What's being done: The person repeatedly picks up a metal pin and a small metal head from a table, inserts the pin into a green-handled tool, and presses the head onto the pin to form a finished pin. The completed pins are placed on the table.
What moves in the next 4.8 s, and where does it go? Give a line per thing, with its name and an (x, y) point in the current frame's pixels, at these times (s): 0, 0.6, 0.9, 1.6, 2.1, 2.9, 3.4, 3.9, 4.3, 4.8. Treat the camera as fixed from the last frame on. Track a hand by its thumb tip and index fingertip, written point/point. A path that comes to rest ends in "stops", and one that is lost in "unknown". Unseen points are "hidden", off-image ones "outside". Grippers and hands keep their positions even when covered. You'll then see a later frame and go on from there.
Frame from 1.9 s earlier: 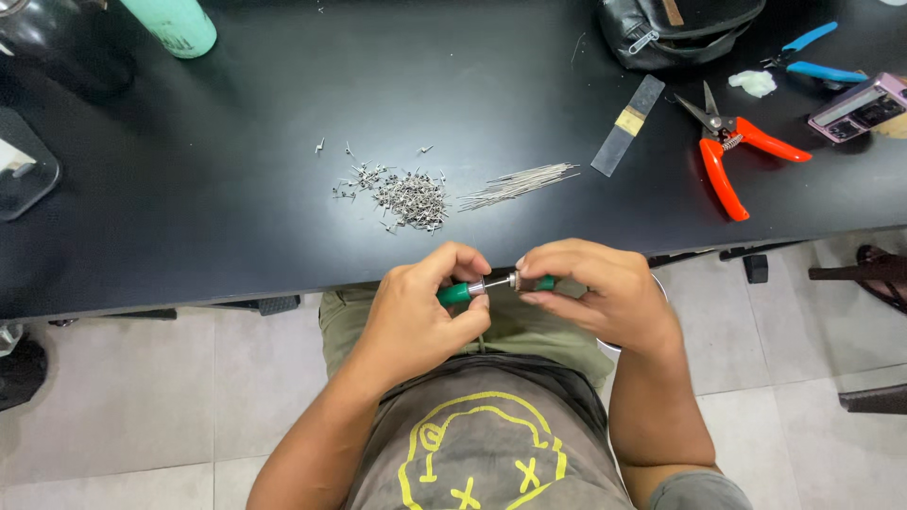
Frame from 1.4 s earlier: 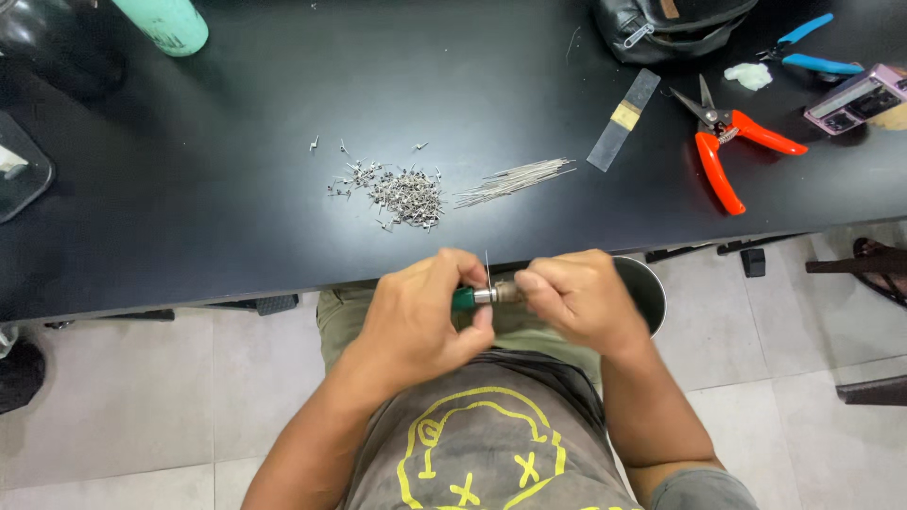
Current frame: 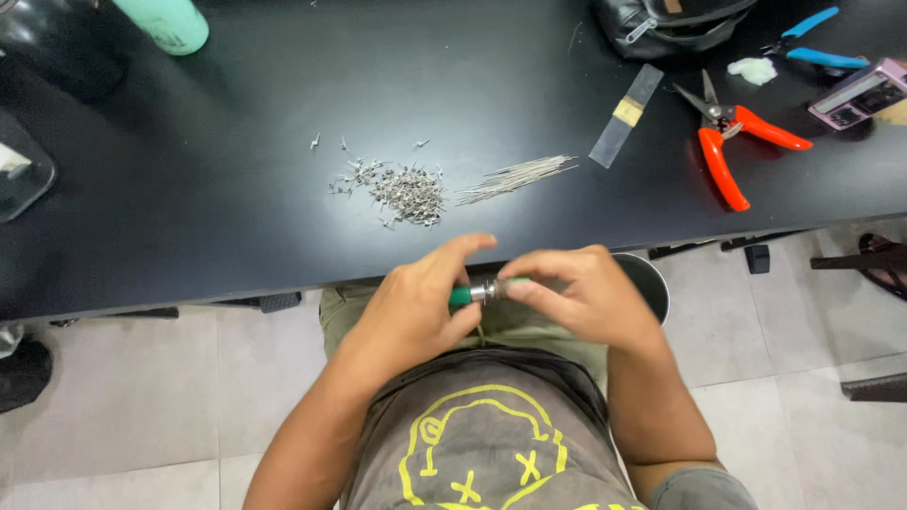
green-handled tool with thin metal rod: (466, 295) (390, 247) (454, 287) (466, 295) (464, 302) (476, 299) (472, 299) (460, 285) (379, 239) (476, 291)
green-handled tool with round metal head: (510, 288) hidden hidden (543, 253) (504, 296) (503, 294) (509, 292) (537, 253) stops
left hand: (471, 302)/(488, 239) (427, 233)/(403, 203) (468, 290)/(478, 265) (485, 304)/(497, 278) (483, 312)/(491, 285) (471, 297)/(490, 286) (467, 299)/(484, 292) (476, 304)/(481, 223) (417, 225)/(393, 196) (482, 296)/(496, 269)
right hand: (514, 283)/(503, 284) (526, 179)/(534, 178) (532, 187)/(539, 193) (542, 267)/(516, 237) (524, 303)/(518, 318) (507, 273)/(521, 308) (508, 312)/(499, 291) (529, 269)/(518, 244) (516, 191)/(520, 185) (529, 193)/(529, 200)

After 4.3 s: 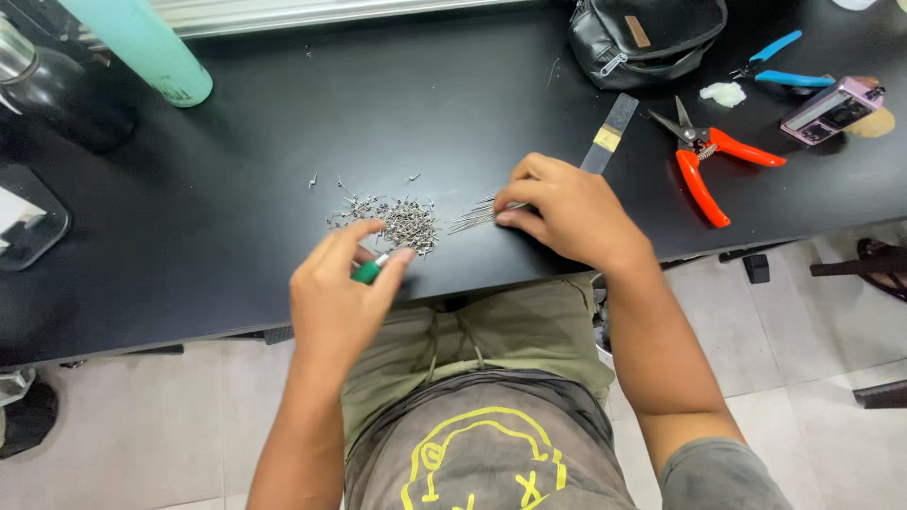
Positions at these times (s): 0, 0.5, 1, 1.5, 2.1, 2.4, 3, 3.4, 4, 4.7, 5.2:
green-handled tool with thin metal rod: (373, 268) (467, 314) (464, 324) (454, 314) (467, 319) (462, 319) (463, 324) (460, 315) (380, 271) (473, 317) (473, 318)
green-handled tool with round metal head: (524, 273) (525, 271) (526, 268) (502, 297) (499, 313) (497, 312) (500, 318) (505, 304) hidden hidden hidden
thin metal pin: hidden hidden (494, 292) (465, 285) (478, 318) (481, 314) (477, 324) (477, 310) hidden hidden hidden
left hand: (409, 253)/(385, 226) (472, 319)/(486, 292) (482, 331)/(494, 303) (473, 320)/(472, 293) (463, 321)/(475, 306) (468, 316)/(492, 280) (465, 320)/(478, 318) (463, 326)/(477, 260) (416, 254)/(391, 220) (472, 323)/(488, 298) (468, 326)/(484, 302)
right hand: (502, 217)/(506, 211) (514, 219)/(514, 225) (511, 276)/(493, 261) (511, 303)/(504, 300) (496, 280)/(509, 311) (503, 288)/(507, 321) (502, 323)/(492, 311) (508, 309)/(497, 292) (501, 213)/(511, 207) (512, 224)/(517, 231) (525, 254)/(524, 259)

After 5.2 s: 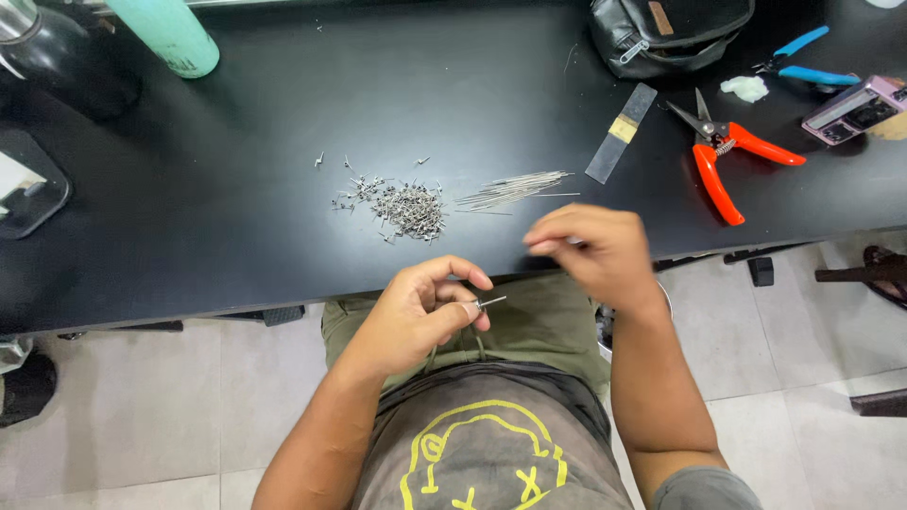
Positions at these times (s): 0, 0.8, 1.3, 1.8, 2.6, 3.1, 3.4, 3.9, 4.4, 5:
green-handled tool with thin metal rod: (476, 305) (459, 303) (461, 309) (470, 306) (470, 310) (454, 295) (359, 238) (425, 289) (436, 287) (469, 310)
green-handled tool with round metal head: hidden (533, 265) (501, 299) (501, 299) (504, 304) (531, 263) hidden hidden hidden hidden
thin metal pin: hidden (481, 290) (486, 298) (481, 316) (482, 311) (472, 289) hidden hidden hidden hidden
left hand: (471, 312)/(488, 288) (478, 313)/(483, 284) (481, 317)/(489, 290) (467, 306)/(471, 305) (466, 306)/(477, 309) (468, 316)/(473, 234) (399, 224)/(373, 201) (456, 283)/(455, 250) (463, 281)/(466, 258) (483, 316)/(501, 281)
right hand: (533, 241)/(531, 246) (533, 280)/(513, 248) (515, 307)/(509, 323) (503, 310)/(495, 289) (501, 319)/(497, 300) (523, 281)/(514, 253) (500, 215)/(500, 194) (513, 179)/(518, 186) (529, 200)/(538, 187) (511, 275)/(513, 279)

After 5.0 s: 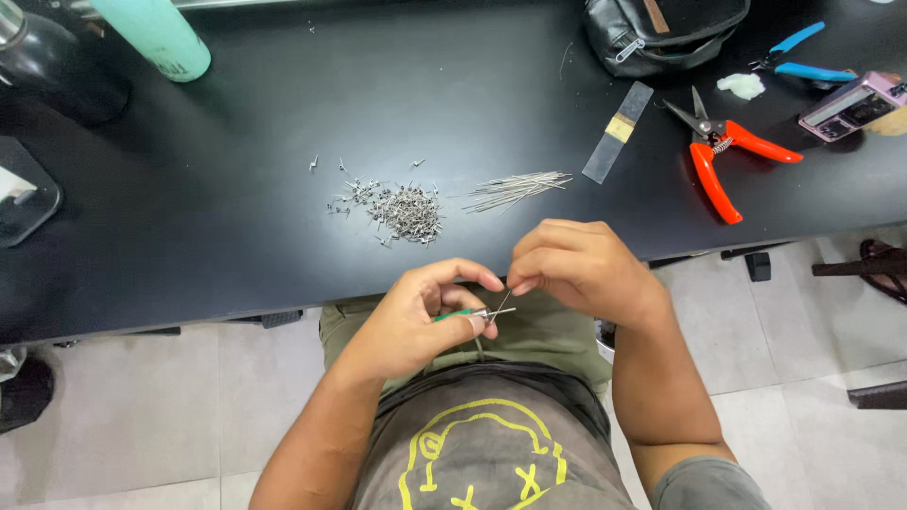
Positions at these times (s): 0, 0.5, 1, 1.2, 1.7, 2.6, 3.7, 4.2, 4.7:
green-handled tool with round metal head: hidden (531, 276) (495, 312) (505, 307) (500, 306) (498, 302) hidden hidden (524, 294)
thin metal pin: (502, 303) (475, 290) (482, 295) (483, 296) (483, 307) (482, 304) hidden hidden hidden
thin metal pin: hidden hidden hidden hidden hidden hidden hidden (500, 304) (480, 293)
left hand: (480, 322)/(498, 286) (473, 316)/(479, 283) (475, 329)/(483, 302) (477, 323)/(473, 292) (467, 312)/(490, 290) (464, 310)/(487, 262) (484, 317)/(502, 289) (489, 329)/(505, 308) (480, 317)/(479, 284)
right hand: (508, 281)/(510, 285) (528, 288)/(512, 259) (517, 317)/(509, 335) (515, 287)/(529, 321) (504, 287)/(508, 315) (504, 290)/(499, 320) (529, 232)/(536, 241) (508, 292)/(507, 282) (521, 304)/(518, 295)

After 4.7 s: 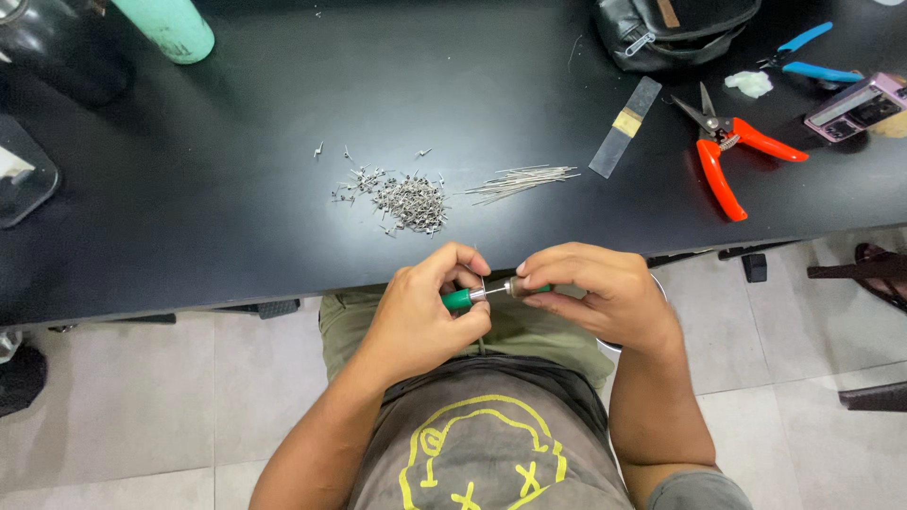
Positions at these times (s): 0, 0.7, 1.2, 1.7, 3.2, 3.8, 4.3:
green-handled tool with thin metal rod: (465, 297) (472, 306) (469, 307) (473, 307) (469, 320) (459, 305) (474, 308)
green-handled tool with round metal head: (527, 286) (506, 303) (507, 299) (506, 304) hidden (509, 293) (508, 304)
thin metal pin: (483, 285) (482, 318) (486, 308) (495, 305) hidden hidden hidden
thin metal pin: hidden hidden hidden hidden (504, 300) (478, 279) (486, 307)
left hand: (482, 308)/(482, 275) (467, 306)/(476, 303) (477, 312)/(498, 272) (472, 310)/(495, 269) (490, 330)/(510, 305) (479, 316)/(481, 285) (468, 310)/(482, 295)
right hand: (524, 296)/(522, 286) (504, 321)/(496, 306) (510, 306)/(509, 296) (510, 286)/(517, 316) (518, 274)/(513, 274) (525, 301)/(519, 312) (509, 273)/(528, 311)

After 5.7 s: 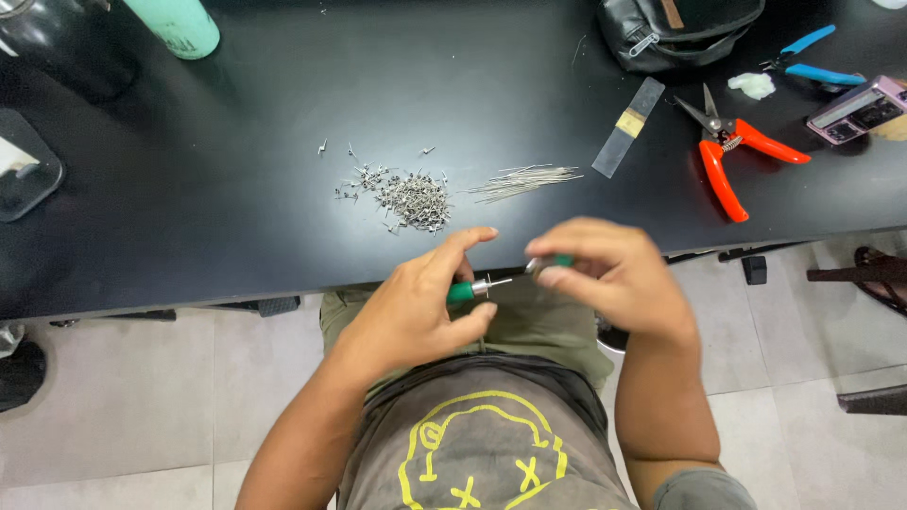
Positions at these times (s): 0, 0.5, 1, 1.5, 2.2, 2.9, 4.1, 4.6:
green-handled tool with thin metal rod: (469, 289) (363, 235) (468, 303) (480, 305) (463, 292) (478, 306) (480, 310) (416, 252)
green-handled tool with round metal head: (547, 264) hidden hidden hidden (534, 275) (515, 302) (514, 308) (588, 191)
thin metal pin: hidden hidden hidden (515, 283) (479, 264) (494, 298) (503, 309) hidden
left hand: (485, 315)/(491, 236) (401, 222)/(377, 190) (484, 307)/(500, 285) (487, 310)/(507, 289) (482, 304)/(486, 274) (489, 319)/(503, 279) (480, 312)/(510, 266) (445, 251)/(430, 195)
right hand: (540, 277)/(531, 255) (546, 174)/(549, 174) (535, 208)/(536, 214) (517, 267)/(523, 273) (530, 285)/(520, 261) (526, 276)/(534, 320) (520, 288)/(522, 327) (567, 200)/(561, 183)

